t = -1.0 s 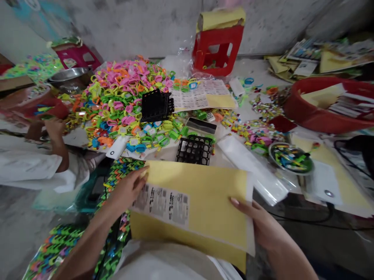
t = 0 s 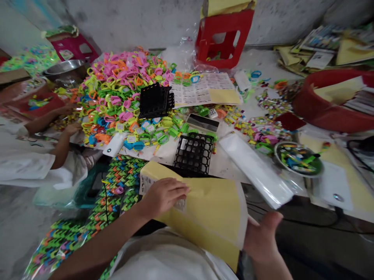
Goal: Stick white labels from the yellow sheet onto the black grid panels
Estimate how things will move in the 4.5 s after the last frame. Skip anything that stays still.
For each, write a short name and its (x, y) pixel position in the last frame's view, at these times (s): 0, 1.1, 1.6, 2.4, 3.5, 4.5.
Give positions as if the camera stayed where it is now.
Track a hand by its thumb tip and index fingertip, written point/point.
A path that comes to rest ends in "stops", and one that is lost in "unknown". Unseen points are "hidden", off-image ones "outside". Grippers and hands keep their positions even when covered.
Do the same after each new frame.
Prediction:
yellow label backing sheet: (199, 206) hidden (189, 188) stops
white printed label: (180, 202) (168, 163) (202, 138) (201, 142) (201, 140) (202, 144)
white printed label: (146, 185) hidden (154, 184) stops
left hand: (184, 196)/(191, 191) (168, 148)/(169, 146) (198, 133)/(196, 134) (195, 136)/(195, 136) (195, 145)/(200, 140) (194, 147)/(195, 137)

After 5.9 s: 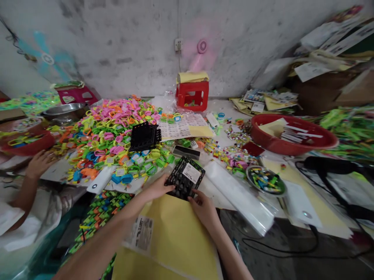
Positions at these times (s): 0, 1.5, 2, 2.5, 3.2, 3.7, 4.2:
black grid panel: (185, 179) (210, 173) (216, 161) (221, 152) (317, 165) (322, 185) (308, 194)
left hand: (173, 186)/(172, 180) (190, 202)/(199, 188) unknown
right hand: (191, 196)/(190, 191) (228, 164)/(224, 160) unknown

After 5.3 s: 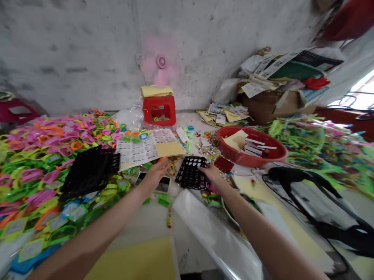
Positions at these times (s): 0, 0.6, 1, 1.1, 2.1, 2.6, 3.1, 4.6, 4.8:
yellow label backing sheet: (137, 263) (137, 263) (137, 263) (137, 263) (137, 263) (137, 263) (137, 263) outside outside
black grid panel: hidden hidden (87, 171) (88, 171) (52, 263) (105, 258) (122, 219) stops
black grid panel: hidden hidden (87, 167) (88, 168) (104, 206) (155, 240) (160, 225) (160, 218) (160, 218)
left hand: (168, 169)/(171, 159) (76, 194)/(77, 178) (93, 178)/(93, 165) (93, 180)/(94, 168) outside/(54, 253) outside (128, 243)/(129, 246) unknown
right hand: (198, 167)/(199, 163) (158, 207)/(156, 199) outside/(135, 276) outside/(137, 278) outside/(138, 245) (166, 245)/(169, 234) (173, 208)/(172, 209) (149, 253)/(148, 261) (162, 263)/(160, 261)

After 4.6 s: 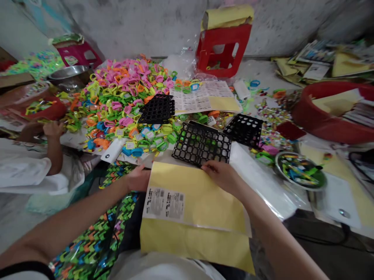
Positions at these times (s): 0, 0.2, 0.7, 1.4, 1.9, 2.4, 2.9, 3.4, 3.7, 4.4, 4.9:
yellow label backing sheet: (197, 198) (203, 201) (208, 206) (210, 205) (211, 200) (203, 192) (197, 187) (197, 187) (197, 187) (197, 187) (202, 194)
white printed label: (156, 202) (168, 199) (179, 203) (175, 217) (174, 209) (221, 166) (196, 134) (194, 134) stops
white printed label: (175, 205) (185, 206) hidden hidden hidden hidden (182, 199) stops
right hand: (205, 166)/(203, 171) (214, 175)/(210, 174) (176, 194)/(172, 190) (181, 206)/(173, 195) (181, 200)/(174, 192) (234, 170)/(227, 169) (201, 134)/(202, 133) (201, 133)/(201, 128) (200, 133)/(200, 127) (193, 142)/(196, 132) (181, 193)/(179, 180)

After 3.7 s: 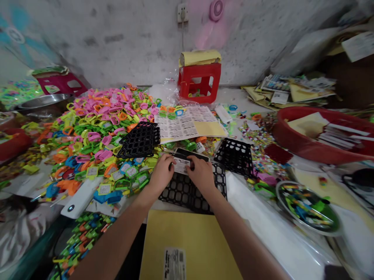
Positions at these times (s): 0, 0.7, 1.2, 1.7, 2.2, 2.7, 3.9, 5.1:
yellow label backing sheet: (190, 249) (190, 249) (200, 266) outside outside (187, 262) (188, 265) (188, 265)
white printed label: (174, 264) (174, 264) (174, 264) outside outside (244, 241) (210, 173) (214, 172)
black grid panel: (209, 191) (209, 191) (209, 191) (209, 191) (209, 191) (209, 191) (209, 191) (220, 193)
left hand: (171, 165)/(176, 163) (170, 171)/(179, 162) (149, 250)/(144, 255) (165, 275)/(170, 257) (171, 260)/(171, 250) (151, 239)/(151, 228) (204, 194)/(209, 182) (171, 182)/(165, 165)
right hand: (189, 165)/(188, 158) (182, 177)/(184, 165) (171, 264)/(166, 240) (177, 261)/(174, 252) (176, 269)/(176, 274) (254, 245)/(253, 244) (220, 173)/(222, 165) (229, 183)/(232, 178)

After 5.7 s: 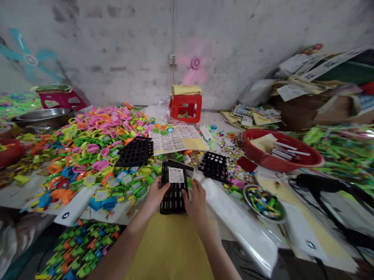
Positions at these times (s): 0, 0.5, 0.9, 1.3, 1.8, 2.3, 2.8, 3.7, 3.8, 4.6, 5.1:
black grid panel: (172, 191) (212, 171) (216, 166) stops
black grid panel: (175, 187) (212, 174) (216, 168) hidden hidden hidden hidden hidden hidden hidden hidden
black grid panel: hidden hidden (137, 151) (137, 151) (137, 151) (137, 152) (133, 136) (151, 192) (150, 189) (166, 180) (168, 184)
black grid panel: hidden hidden hidden hidden (137, 148) (135, 147) (126, 133) (180, 232) (184, 243) (190, 188) (191, 190)
left hand: (171, 182)/(168, 176) (197, 180)/(200, 170) (136, 166)/(137, 152) (138, 165)/(141, 155) (129, 160)/(131, 150) (127, 155)/(130, 149) (122, 144)/(122, 138) (148, 202)/(144, 193) (147, 200)/(143, 190) (156, 197)/(171, 184) (155, 213)/(160, 200)
right hand: (182, 191)/(187, 181) (213, 170)/(211, 169) (223, 163)/(227, 164) (217, 178)/(218, 173) (194, 184)/(193, 183) (199, 191)/(197, 191) (195, 193)/(192, 194) (189, 230)/(182, 212) (196, 225)/(193, 202) (199, 184)/(205, 175) (200, 211)/(196, 204)

